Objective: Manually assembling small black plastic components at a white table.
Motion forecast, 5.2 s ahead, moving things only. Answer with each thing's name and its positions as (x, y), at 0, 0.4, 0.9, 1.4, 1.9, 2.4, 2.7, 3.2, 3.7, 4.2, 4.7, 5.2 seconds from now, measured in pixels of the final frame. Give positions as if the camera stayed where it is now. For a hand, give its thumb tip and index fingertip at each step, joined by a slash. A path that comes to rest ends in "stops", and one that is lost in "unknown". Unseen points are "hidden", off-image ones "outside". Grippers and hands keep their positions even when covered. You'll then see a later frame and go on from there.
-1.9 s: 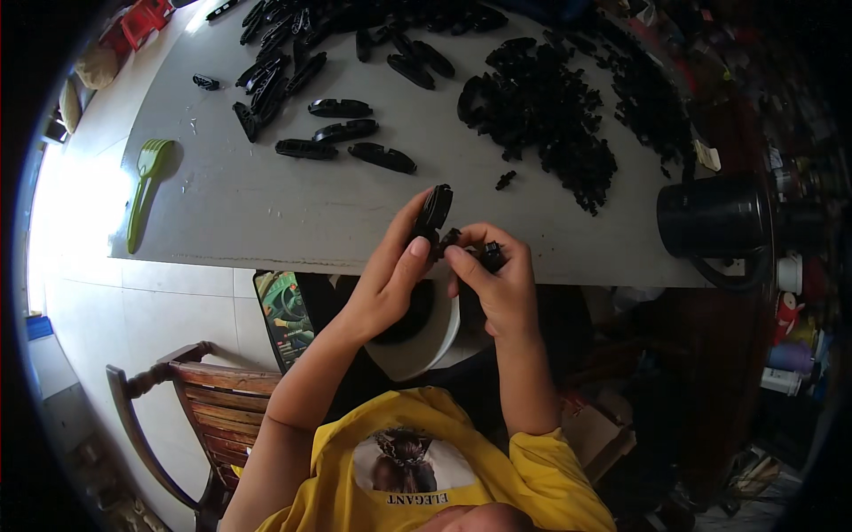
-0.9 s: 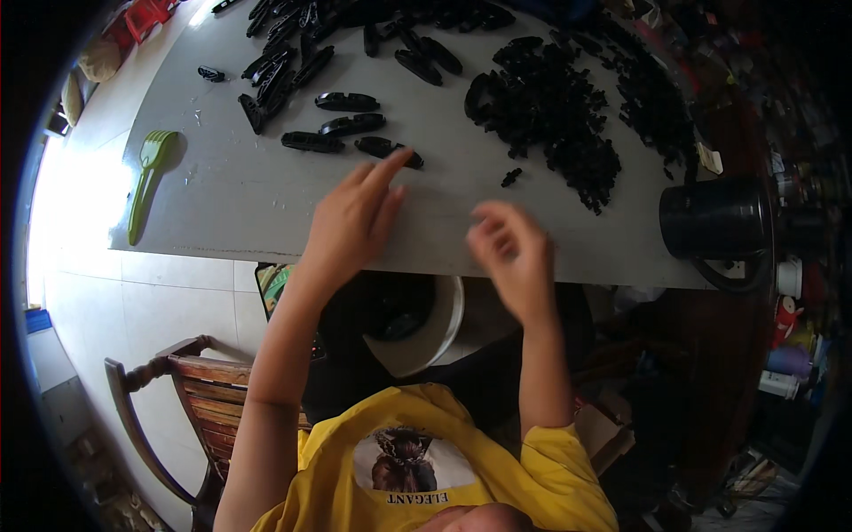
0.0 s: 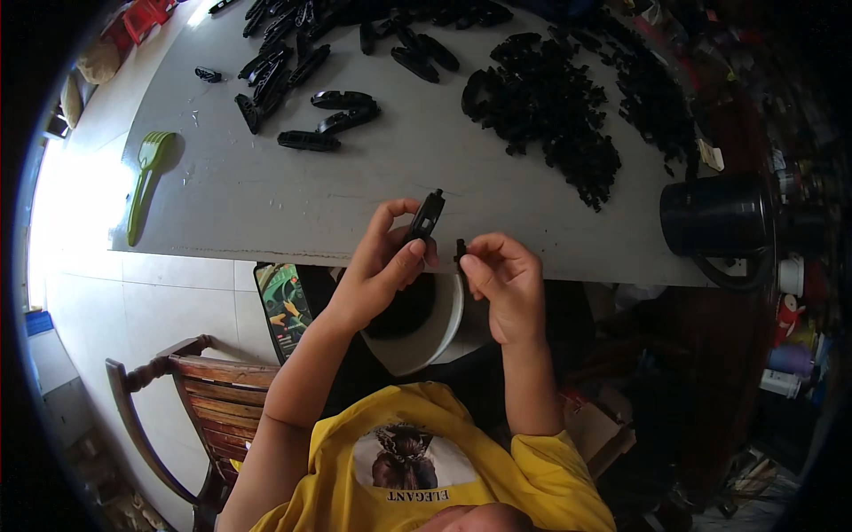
black oblong plastic shell: (423, 221) (446, 244) (530, 156) (537, 187) (470, 236) (479, 241) (510, 217) (504, 203) (478, 244) (488, 247) hidden hidden
black oblong plastic shell: (309, 141) (309, 141) (313, 143) (374, 191) (415, 203) (445, 232) (525, 210) (488, 235) hidden hidden hidden hidden
black oblong plastic shell: (349, 120) (349, 120) (349, 120) (349, 120) (349, 120) (349, 120) (349, 117) (383, 168) (435, 205) (434, 234) hidden hidden
black oblong plastic shell: (342, 100) (342, 100) (342, 100) (342, 100) (342, 100) (342, 100) (342, 100) (342, 100) (342, 100) (342, 100) (342, 100) (407, 185)
small black plastic clip: hidden hidden hidden (516, 169) (434, 230) hidden hidden hidden hidden hidden hidden hidden
small black plastic clip: hidden hidden hidden (484, 165) (484, 165) (484, 165) (484, 165) (467, 190) (433, 228) hidden hidden hidden
small black plastic clip: hidden hidden hidden (513, 167) (513, 167) (513, 167) (513, 167) (513, 167) (513, 167) (513, 167) (513, 167) (487, 212)
left hand: (418, 244)/(423, 210) (434, 280)/(443, 212) (306, 159)/(309, 122) (368, 200)/(377, 179) (405, 216)/(415, 188) (431, 272)/(446, 204) (360, 139)/(361, 103) (398, 184)/(385, 159) (434, 244)/(436, 168) (430, 259)/(444, 182) (353, 144)/(362, 100) (421, 201)/(413, 174)
right hand: (464, 258)/(466, 251) (452, 239)/(459, 237) (524, 163)/(527, 141) (525, 180)/(527, 173) (436, 240)/(438, 233) (442, 242)/(450, 234) (528, 180)/(525, 174) (471, 198)/(475, 197) (454, 242)/(448, 228) (451, 233)/(465, 213) (482, 231)/(487, 213) (498, 218)/(497, 214)

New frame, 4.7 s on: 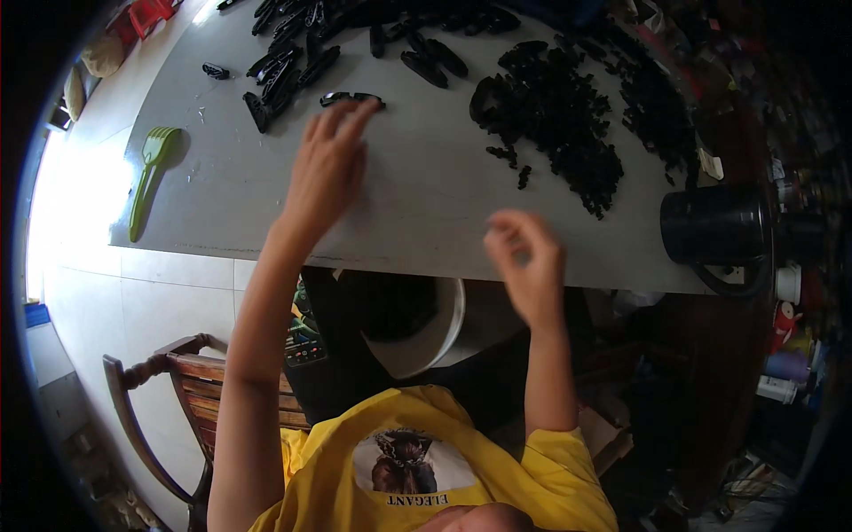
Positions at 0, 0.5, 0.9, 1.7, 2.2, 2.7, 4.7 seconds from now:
black oblong plastic shell: (351, 100) (420, 190) (449, 210) (452, 230) (448, 240) (544, 232) (481, 280)
small black plastic clip: (523, 177) (496, 218) (461, 232) hidden hidden hidden hidden
left hand: (364, 146)/(374, 103) (431, 206)/(423, 179) (447, 227)/(453, 183) (449, 261)/(463, 189) (446, 266)/(472, 196) (240, 59)/(225, 49) (410, 250)/(424, 222)
right hand: (489, 237)/(494, 219) (505, 224)/(504, 220) (458, 245)/(458, 239) (470, 235)/(481, 219) (471, 240)/(470, 233) (567, 233)/(560, 214) (450, 285)/(461, 275)

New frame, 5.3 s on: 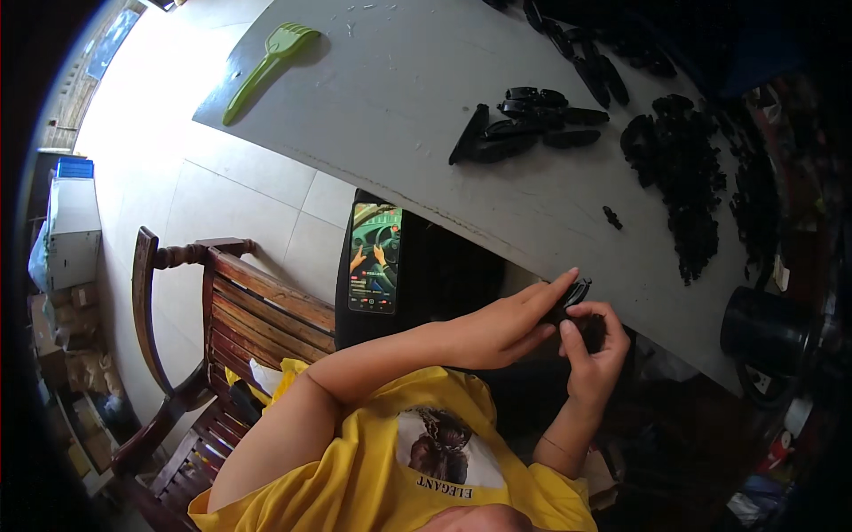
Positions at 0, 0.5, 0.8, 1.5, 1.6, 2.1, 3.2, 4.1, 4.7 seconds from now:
black oblong plastic shell: (469, 134) (469, 134) (469, 134) (469, 134) (469, 134) (469, 134) (463, 127) (537, 239) (546, 243)
black oblong plastic shell: (570, 298) (567, 300) (578, 318) (620, 239) (616, 271) (591, 294) hidden hidden hidden
black oblong plastic shell: (503, 148) (503, 148) (503, 148) (531, 174) (535, 198) (551, 233) hidden hidden hidden
small black plastic clip: (612, 217) (612, 217) (612, 217) (606, 224) (600, 233) (563, 269) hidden hidden hidden
small black plastic clip: hidden hidden hidden hidden hidden hidden hidden (601, 270) (548, 291)
left hand: (550, 332)/(571, 265) (547, 327)/(568, 264) (540, 339)/(579, 281) (510, 186)/(522, 145) (520, 213)/(527, 174) (540, 250)/(550, 214) (450, 143)/(455, 90) (521, 257)/(534, 227) (530, 268)/(542, 223)
right hand: (563, 320)/(574, 311) (567, 318)/(573, 313) (564, 315)/(569, 306) (602, 234)/(613, 229) (596, 243)/(602, 241) (557, 279)/(560, 272) (645, 290)/(650, 279) (603, 278)/(607, 275) (549, 293)/(552, 281)

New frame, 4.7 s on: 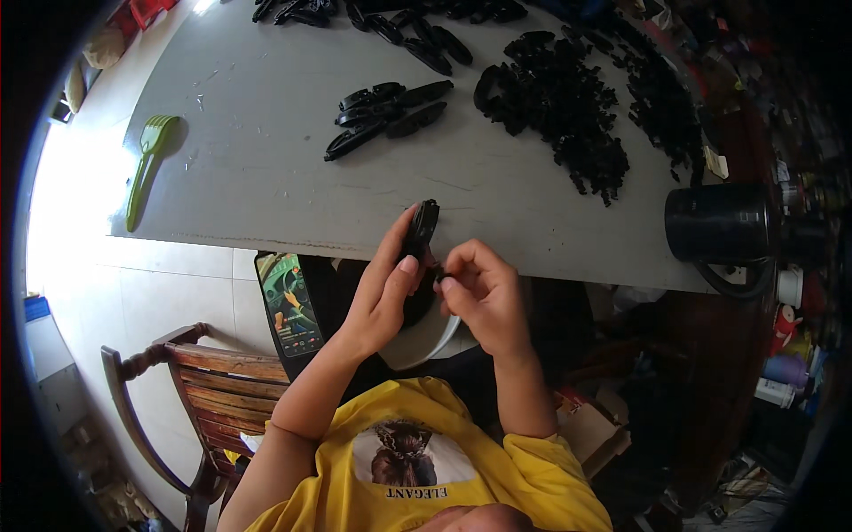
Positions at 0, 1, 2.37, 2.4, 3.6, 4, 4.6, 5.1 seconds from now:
black oblong plastic shell: (421, 233) (432, 223) (492, 247) (494, 256) (505, 247) hidden hidden hidden
black oblong plastic shell: (354, 140) (346, 136) (462, 243) (481, 245) hidden hidden hidden hidden
black oblong plastic shell: (417, 120) (417, 120) (417, 120) (417, 120) (462, 211) (458, 272) hidden hidden
black oblong plastic shell: (369, 113) (369, 113) (369, 113) (369, 113) (369, 113) (369, 113) (383, 138) (474, 215)
small black plastic clip: hidden hidden hidden hidden hidden hidden (598, 210) (529, 246)
left hand: (412, 263)/(414, 214) (348, 163)/(361, 137) (438, 261)/(455, 206) (442, 250)/(462, 201) (447, 243)/(453, 182) (427, 278)/(454, 228) (361, 157)/(367, 131) (464, 237)/(462, 197)
right hand: (440, 280)/(440, 267) (429, 224)/(440, 209) (472, 242)/(478, 236) (493, 236)/(496, 232) (462, 225)/(468, 230) (444, 292)/(450, 269) (595, 205)/(602, 206) (530, 255)/(530, 244)

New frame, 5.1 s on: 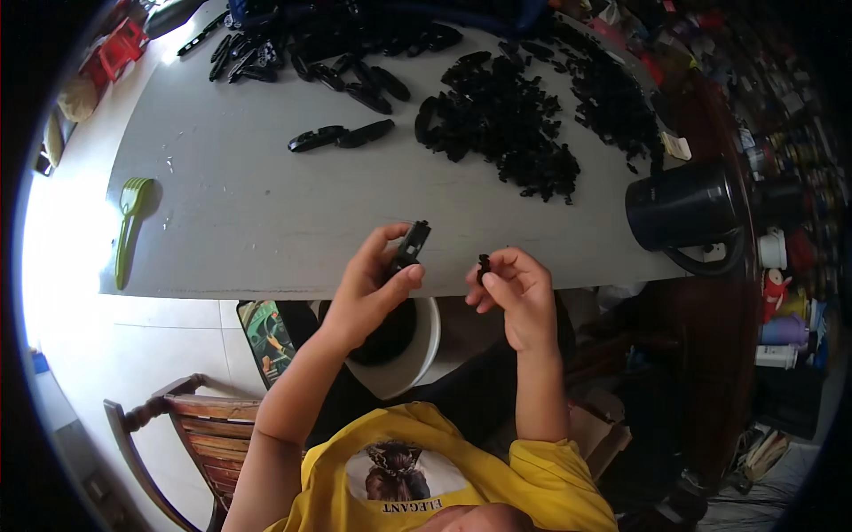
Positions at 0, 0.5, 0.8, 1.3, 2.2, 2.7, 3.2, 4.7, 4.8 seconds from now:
black oblong plastic shell: (409, 249) (416, 244) (431, 256) (485, 262) hidden hidden hidden hidden hidden
black oblong plastic shell: (366, 133) (366, 133) (366, 133) (366, 133) (401, 212) (419, 254) (432, 261) (512, 288) (494, 294)
black oblong plastic shell: (317, 138) (317, 138) (317, 138) (317, 138) (317, 138) (317, 138) (317, 138) (413, 254) (413, 254)
small black plastic clip: (483, 266) (425, 284) hidden hidden hidden hidden hidden hidden hidden
small black plastic clip: hidden hidden hidden hidden (547, 213) (521, 250) (442, 276) hidden hidden
small black plastic clip: hidden hidden hidden hidden hidden hidden hidden (473, 272) (452, 283)
left hand: (417, 267)/(413, 229) (411, 276)/(409, 216) (422, 289)/(430, 227) (458, 293)/(487, 236) (392, 225)/(386, 216) (412, 264)/(418, 247) (425, 280)/(427, 237) (402, 254)/(419, 238) (403, 257)/(419, 236)
right hand: (485, 274)/(484, 264) (427, 288)/(430, 282) (436, 267)/(445, 257) (473, 271)/(475, 261) (533, 223)/(551, 218) (525, 255)/(527, 251) (441, 285)/(445, 276) (478, 281)/(477, 277) (456, 288)/(456, 281)

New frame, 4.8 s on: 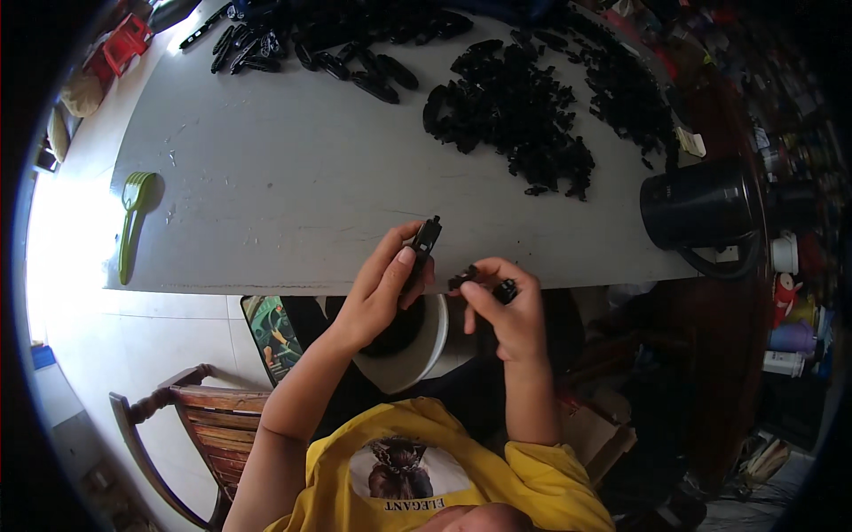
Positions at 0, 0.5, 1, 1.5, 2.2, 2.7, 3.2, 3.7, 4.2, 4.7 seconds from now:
black oblong plastic shell: (505, 291) (480, 282) hidden hidden hidden hidden hidden hidden hidden hidden
black oblong plastic shell: (422, 247) (447, 266) hidden hidden hidden hidden hidden hidden hidden hidden
bunch of black oblong shells: hidden hidden (365, 51) (371, 53) (377, 63) (348, 144) (334, 151) stops
black oblong plastic shell: hidden hidden hidden hidden hidden hidden (378, 218) (384, 250) (402, 250) (410, 247)
small black plastic clip: hidden hidden hidden hidden hidden hidden hidden (494, 186) (489, 210) (472, 237)
left hand: (411, 250)/(429, 228) (425, 300)/(446, 233) (387, 132)/(391, 86) (398, 59)/(380, 18) (387, 82)/(372, 46) (352, 177)/(334, 130) (359, 226)/(368, 198) (375, 265)/(384, 235) (395, 253)/(418, 240) (405, 256)/(424, 238)
right hand: (466, 283)/(466, 275) (442, 276)/(447, 275) (418, 338)/(413, 310) (464, 71)/(472, 57) (380, 50)/(404, 23) (340, 135)/(362, 87) (520, 160)/(515, 151) (487, 191)/(499, 195) (479, 222)/(488, 223) (473, 241)/(473, 233)

